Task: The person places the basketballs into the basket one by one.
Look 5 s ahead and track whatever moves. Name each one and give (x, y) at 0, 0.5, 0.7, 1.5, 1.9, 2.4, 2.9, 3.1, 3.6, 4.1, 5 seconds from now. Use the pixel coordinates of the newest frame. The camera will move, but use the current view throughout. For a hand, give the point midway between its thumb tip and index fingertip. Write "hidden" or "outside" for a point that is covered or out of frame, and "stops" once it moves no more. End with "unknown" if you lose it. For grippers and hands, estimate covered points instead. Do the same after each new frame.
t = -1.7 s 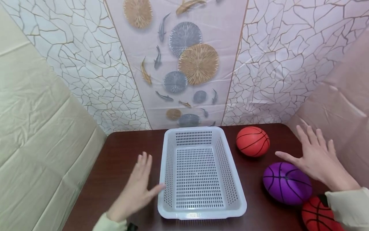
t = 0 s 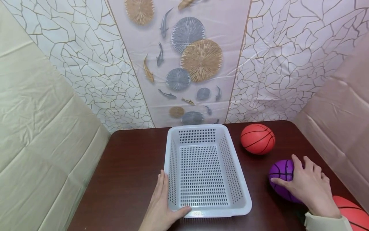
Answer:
purple mini basketball: (289, 180) (289, 180) (289, 180) (289, 169) (280, 159) (261, 147) (239, 139) (232, 139) (220, 137) (208, 137) (191, 141)
right hand: (284, 165) (286, 171) (286, 170) (288, 162) (282, 152) (265, 142) (241, 136) (235, 135) (222, 135) (210, 133) (193, 137)

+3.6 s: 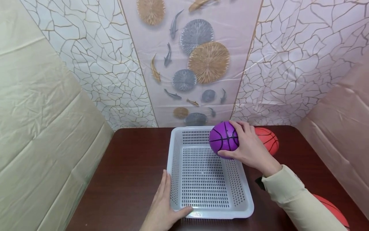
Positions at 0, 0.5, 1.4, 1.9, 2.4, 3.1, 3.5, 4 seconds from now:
purple mini basketball: (225, 139) (212, 138) (195, 142) (192, 143) (191, 143) (191, 146) (194, 148) (194, 148)
right hand: (227, 137) (215, 135) (197, 138) (192, 141) (190, 141) (192, 142) (207, 135) (273, 135)

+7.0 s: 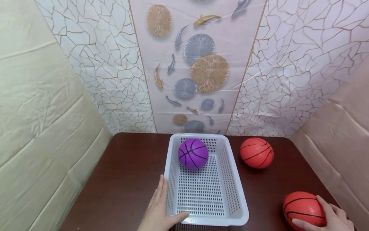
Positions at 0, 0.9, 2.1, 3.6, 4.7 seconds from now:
red mini basketball: hidden (304, 207) (294, 186) (240, 162) (212, 165)

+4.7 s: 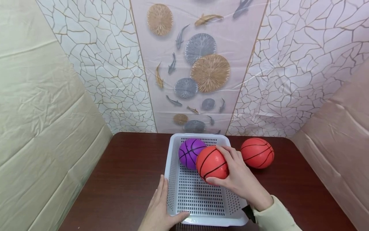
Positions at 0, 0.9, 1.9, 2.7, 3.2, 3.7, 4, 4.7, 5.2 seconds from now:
red mini basketball: (213, 165) (201, 167) (198, 165) (193, 170) (190, 175) (188, 183) (188, 183) (190, 185) (191, 184)
right hand: (214, 162) (201, 163) (199, 161) (192, 165) (188, 170) (187, 180) (189, 181) (193, 180) (195, 176)

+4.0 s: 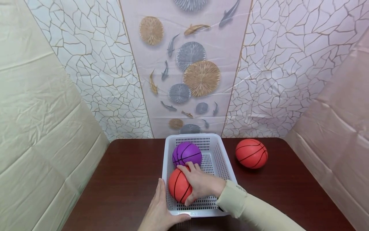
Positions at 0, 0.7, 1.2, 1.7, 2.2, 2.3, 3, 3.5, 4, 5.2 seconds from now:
red mini basketball: (183, 185) (185, 187) (187, 185) (191, 183) stops
red mini basketball: (251, 153) (251, 153) (251, 153) (251, 153) (251, 153) (251, 153) (251, 153) (250, 153) (251, 153) (244, 142)
right hand: (185, 183) (189, 181) (190, 178) (217, 145) (259, 125) (261, 127) (257, 141) (253, 145) (254, 146) (251, 135)

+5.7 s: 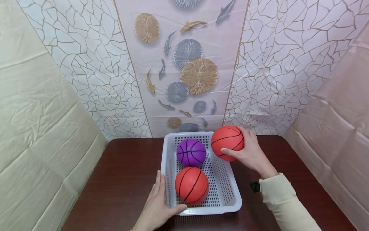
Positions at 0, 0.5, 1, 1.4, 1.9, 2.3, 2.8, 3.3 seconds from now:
red mini basketball: (228, 143) (219, 146) (211, 155) (208, 159) (204, 159) (204, 163) (206, 166) (207, 165)
right hand: (233, 136) (223, 141) (214, 148) (212, 154) (211, 157) (208, 159) (210, 158) (214, 158)

